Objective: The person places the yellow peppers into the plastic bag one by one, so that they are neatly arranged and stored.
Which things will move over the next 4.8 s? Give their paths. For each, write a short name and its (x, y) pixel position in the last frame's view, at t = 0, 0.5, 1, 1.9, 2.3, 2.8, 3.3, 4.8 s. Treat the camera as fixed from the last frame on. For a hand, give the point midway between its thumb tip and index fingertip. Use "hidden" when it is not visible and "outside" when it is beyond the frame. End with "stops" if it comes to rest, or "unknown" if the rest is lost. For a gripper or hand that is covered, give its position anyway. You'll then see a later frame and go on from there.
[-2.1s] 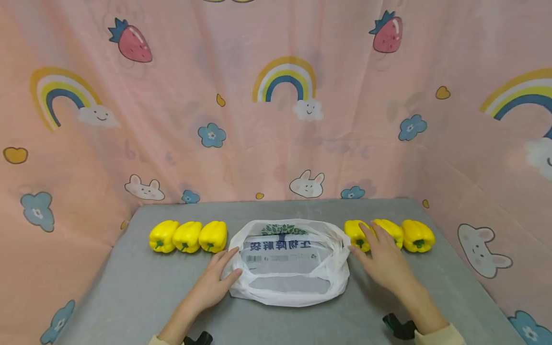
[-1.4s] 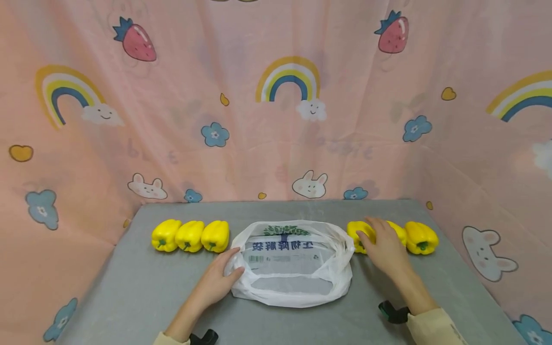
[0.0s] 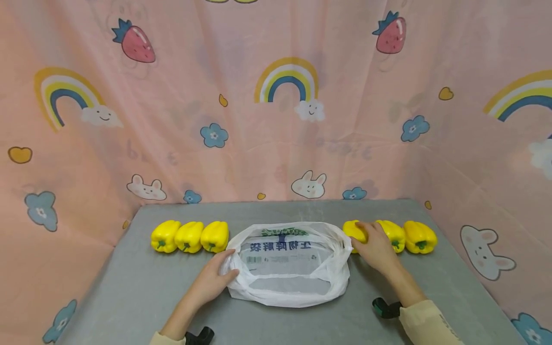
yellow bell pepper: (355, 236) (354, 234) (359, 225) (337, 217) (317, 218) (295, 226) (276, 237) (256, 246)
right hand: (361, 230) (360, 229) (365, 219) (344, 211) (324, 214) (301, 222) (282, 231) (264, 236)

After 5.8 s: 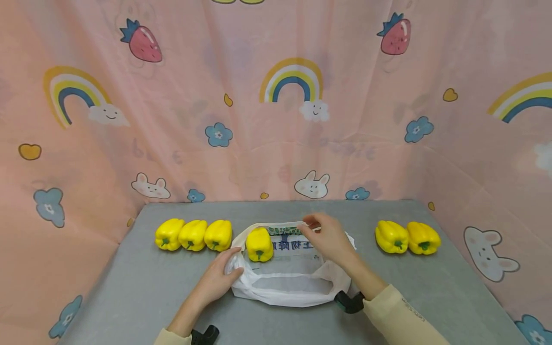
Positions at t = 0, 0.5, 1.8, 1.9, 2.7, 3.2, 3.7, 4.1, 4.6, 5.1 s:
yellow bell pepper: (392, 237) (392, 237) (392, 237) (392, 237) (388, 237) (386, 236) (381, 235) (375, 232) (367, 226) (356, 217)
right hand: (308, 224) (337, 216) (399, 220) (400, 222) (394, 228) (389, 229) (385, 226) (380, 223) (373, 218) (363, 210)

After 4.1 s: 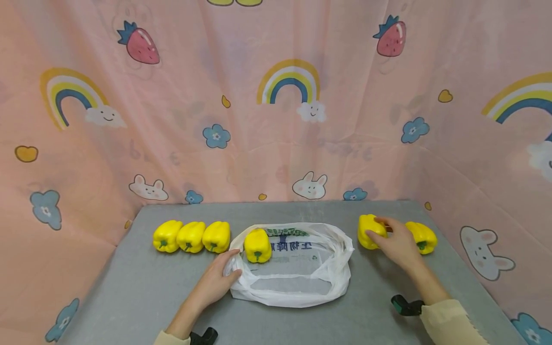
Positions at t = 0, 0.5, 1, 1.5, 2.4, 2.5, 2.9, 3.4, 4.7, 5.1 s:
yellow bell pepper: (373, 232) (365, 226) (354, 217) (338, 214) (306, 224) (303, 226) (294, 233) (287, 239) (285, 243) (285, 243)
right hand: (378, 223) (371, 218) (361, 211) (346, 209) (313, 219) (310, 221) (302, 226) (294, 230) (297, 231) (309, 226)

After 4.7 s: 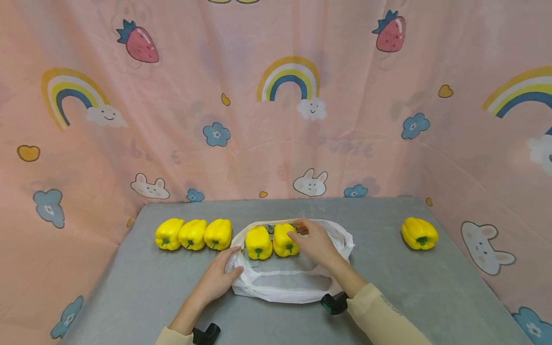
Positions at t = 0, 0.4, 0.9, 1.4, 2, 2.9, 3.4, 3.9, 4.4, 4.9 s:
yellow bell pepper: (419, 234) (419, 234) (419, 234) (419, 234) (419, 234) (419, 234) (419, 234) (416, 233) (410, 233) (400, 231)
right hand: (297, 228) (310, 223) (330, 217) (355, 213) (386, 212) (426, 214) (430, 220) (423, 223) (414, 223) (404, 222)

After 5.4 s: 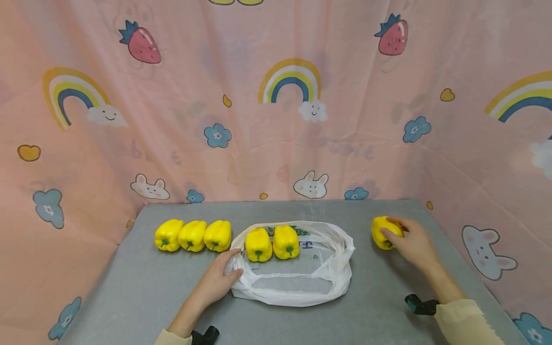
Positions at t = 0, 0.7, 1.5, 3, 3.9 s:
yellow bell pepper: (386, 233) (367, 224) (344, 218) (314, 238) (312, 239)
right hand: (391, 222) (373, 216) (351, 210) (317, 228) (318, 229)

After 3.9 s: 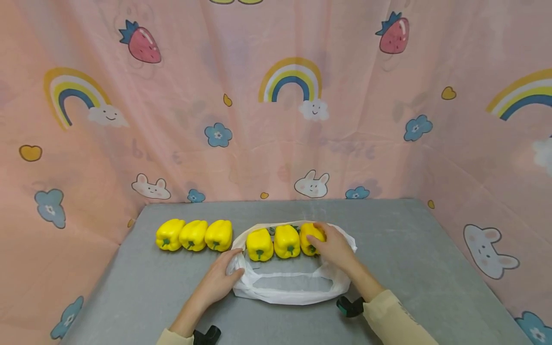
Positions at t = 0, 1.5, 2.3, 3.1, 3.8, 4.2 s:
left hand: (252, 257) (252, 256) (249, 254) (237, 241) (229, 225) (232, 228)
right hand: (318, 229) (349, 237) (341, 249) stops

